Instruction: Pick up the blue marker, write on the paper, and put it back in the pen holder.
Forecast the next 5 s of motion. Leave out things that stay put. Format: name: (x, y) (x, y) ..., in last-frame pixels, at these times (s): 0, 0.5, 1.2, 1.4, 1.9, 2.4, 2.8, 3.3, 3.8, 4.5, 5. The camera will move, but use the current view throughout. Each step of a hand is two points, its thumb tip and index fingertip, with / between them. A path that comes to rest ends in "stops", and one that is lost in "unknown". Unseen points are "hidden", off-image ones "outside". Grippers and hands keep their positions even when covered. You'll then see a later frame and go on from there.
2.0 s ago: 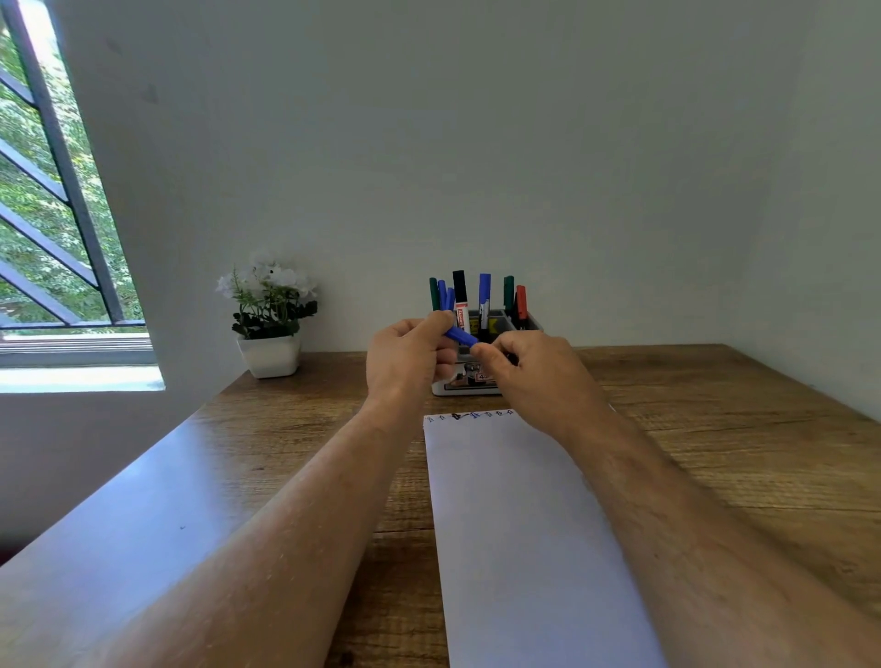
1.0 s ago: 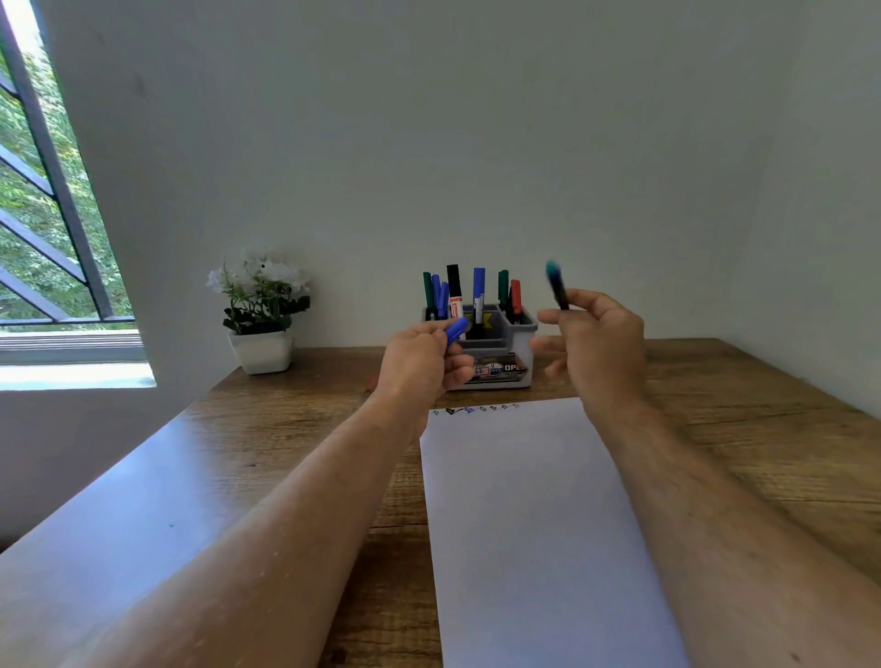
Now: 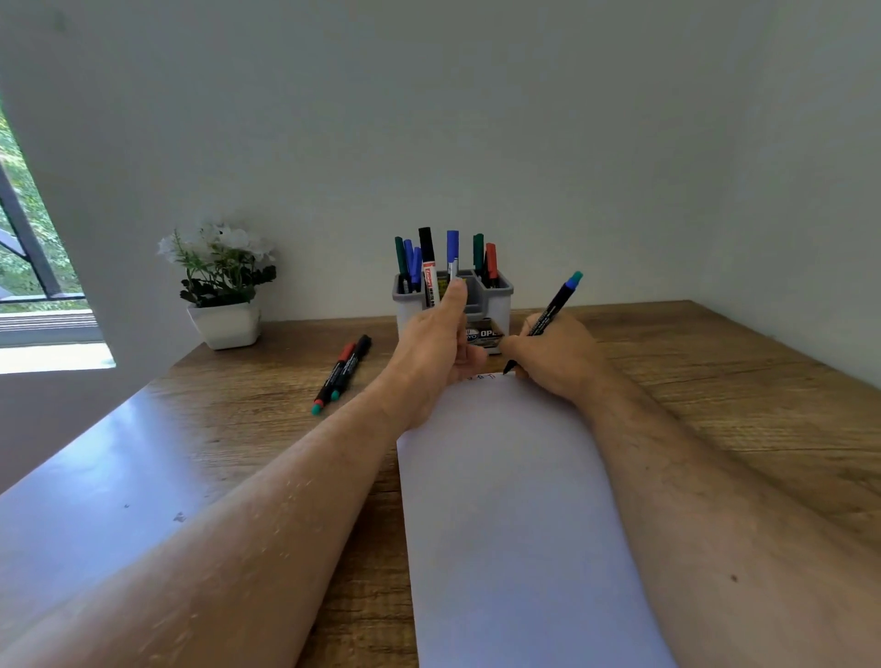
blue marker: (545, 320) (548, 320) (551, 316) (555, 303) (524, 290) (530, 289) (510, 288) (439, 293) (424, 282) (377, 238) (394, 248)
left hand: (460, 280)/(465, 329) (454, 291)/(469, 335) (455, 312)/(468, 336) (464, 311)/(471, 316) (456, 309)/(444, 299) (460, 311)/(452, 300) (464, 304)/(459, 300) (389, 270)/(395, 261) (384, 264)/(389, 249) (380, 222)/(355, 195) (404, 251)/(394, 214)
right hand: (505, 345)/(517, 355) (506, 344)/(520, 352) (512, 342)/(528, 348) (506, 322)/(518, 332) (505, 289)/(484, 288) (509, 288)/(495, 291) (479, 294)/(486, 291) (450, 307)/(452, 295) (440, 285)/(441, 303) (457, 286)/(466, 297) (451, 288)/(462, 304)

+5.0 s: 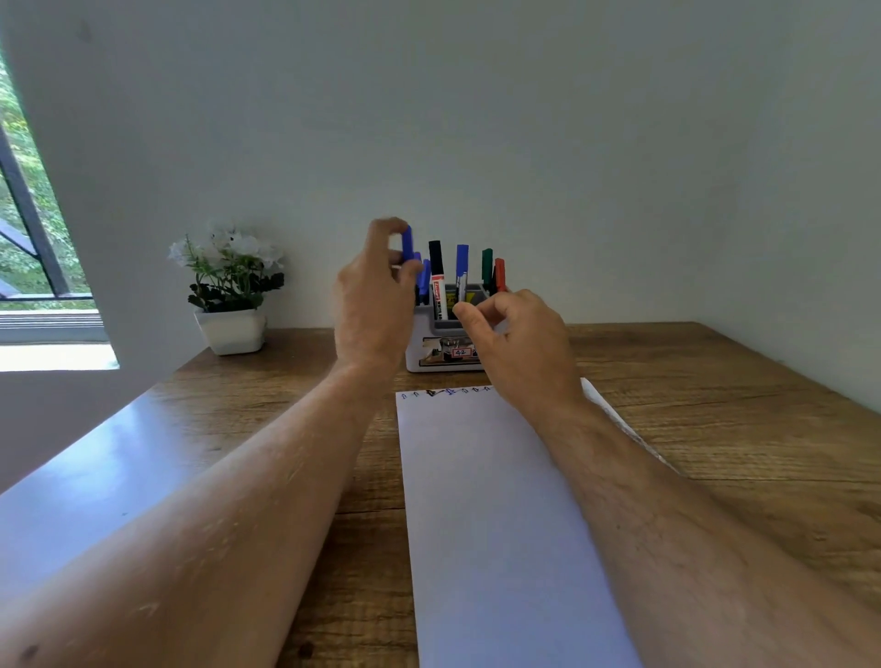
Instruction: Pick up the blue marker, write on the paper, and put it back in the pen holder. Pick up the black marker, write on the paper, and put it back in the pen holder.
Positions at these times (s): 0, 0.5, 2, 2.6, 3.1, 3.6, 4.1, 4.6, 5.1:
blue marker: (409, 262) (425, 270) stops
black marker: hidden hidden (413, 269) (485, 285) (450, 306) (446, 296) (485, 303) (552, 314) (588, 321)
left hand: (415, 264)/(406, 227) (400, 293)/(397, 298) (428, 270)/(420, 293) (488, 293)/(484, 303) (442, 269)/(445, 278) (420, 260)/(432, 271) (415, 275)/(409, 250) (433, 309)/(453, 298) (494, 379)/(500, 370)
right hand: (461, 302)/(471, 319) (459, 304)/(473, 333) (465, 301)/(464, 316) (484, 258)/(455, 276) (461, 305)/(442, 326) (453, 294)/(449, 329) (478, 288)/(460, 282) (555, 286)/(541, 265) (543, 326)/(529, 342)

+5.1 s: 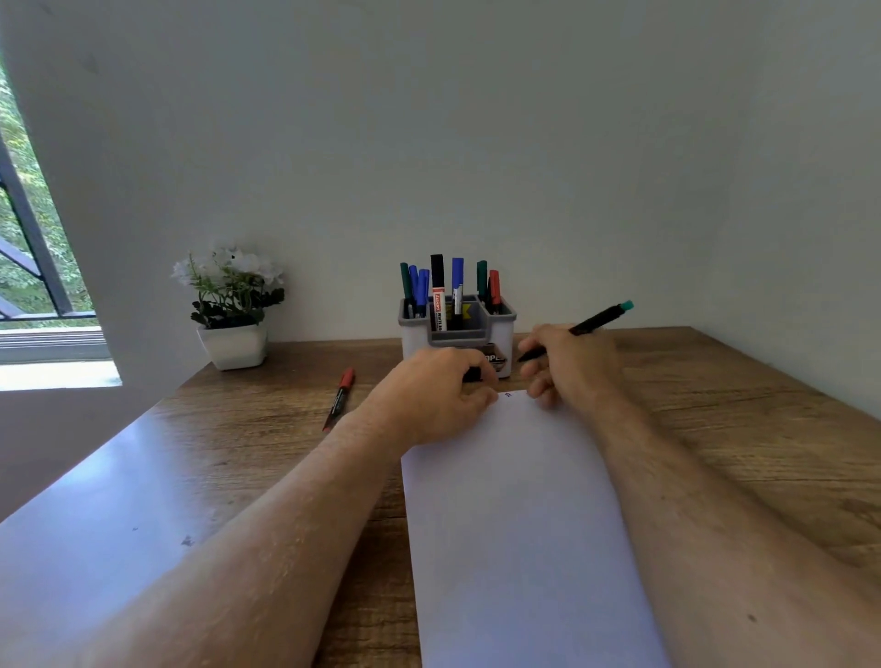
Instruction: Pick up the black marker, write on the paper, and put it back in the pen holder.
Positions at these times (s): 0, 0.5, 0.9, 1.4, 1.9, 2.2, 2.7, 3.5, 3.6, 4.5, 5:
black marker: (578, 331) (563, 343) (559, 346) (559, 345) (557, 345) (562, 342) (555, 317) (525, 326) (510, 328) (446, 317) (446, 315)
left hand: (490, 389)/(495, 379) (495, 405)/(510, 399) (494, 405)/(510, 398) (494, 404)/(509, 397) (493, 404)/(509, 397) (495, 404)/(505, 389) (457, 324)/(455, 327) (472, 330)/(470, 336) (467, 322)/(468, 334) (405, 289)/(384, 282) (415, 292)/(397, 280)
right hand: (536, 336)/(523, 351) (519, 366)/(531, 373) (515, 368)/(529, 373) (515, 367)/(530, 372) (516, 370)/(533, 373) (520, 367)/(537, 369) (505, 315)/(512, 319) (485, 333)/(469, 330) (504, 316)/(467, 328) (463, 333)/(463, 319) (475, 322)/(471, 334)

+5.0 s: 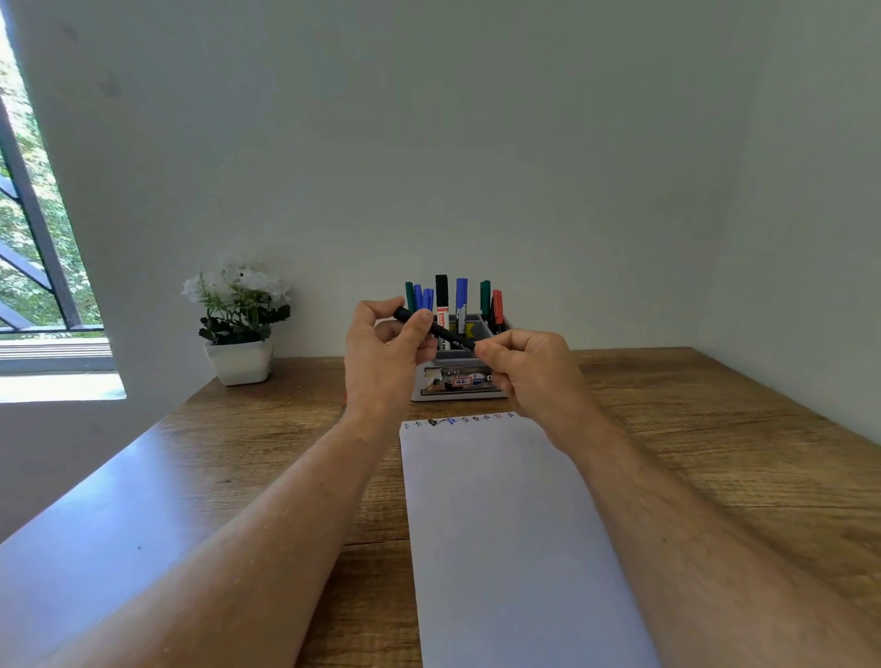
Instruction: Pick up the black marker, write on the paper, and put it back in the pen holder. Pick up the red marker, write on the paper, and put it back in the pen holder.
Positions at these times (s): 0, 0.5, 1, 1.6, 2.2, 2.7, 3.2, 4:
black marker: (452, 336) (445, 335) (474, 279) (491, 310) stops
red marker: (345, 417) (345, 417) (345, 417) (345, 417) hidden hidden (423, 349) (457, 341)
left hand: (421, 313)/(404, 301) (441, 323)/(402, 293) (471, 260)/(449, 225) (479, 303)/(473, 262) (393, 381)/(375, 373) (367, 392)/(358, 394) (419, 322)/(390, 271) (450, 323)/(456, 306)
right hand: (479, 343)/(476, 356) (470, 348)/(469, 358) (526, 360)/(518, 350) (522, 367)/(518, 351) (514, 374)/(505, 367) (509, 378)/(500, 369) (468, 335)/(460, 350) (459, 343)/(444, 368)

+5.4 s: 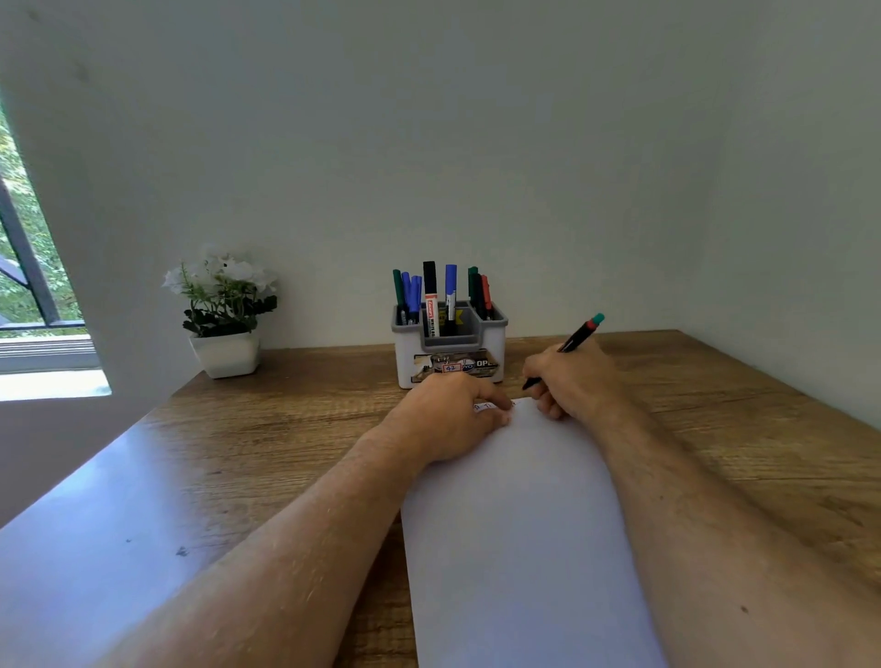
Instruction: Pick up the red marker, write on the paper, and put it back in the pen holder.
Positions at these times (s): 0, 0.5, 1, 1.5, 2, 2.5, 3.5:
red marker: (566, 348) (565, 353) (564, 353) (569, 349) (546, 337) (494, 329) (435, 347)
left hand: (506, 412)/(513, 401) (506, 410)/(511, 399) (507, 411)/(512, 399) (505, 410)/(511, 398) (410, 317)/(426, 296) (409, 311)/(418, 308) (395, 311)/(383, 311)
right hand: (531, 367)/(527, 377) (529, 371)/(541, 373) (529, 371)/(542, 374) (532, 372)/(547, 366) (497, 348)/(505, 346) (496, 322)/(482, 324) (452, 355)/(450, 355)

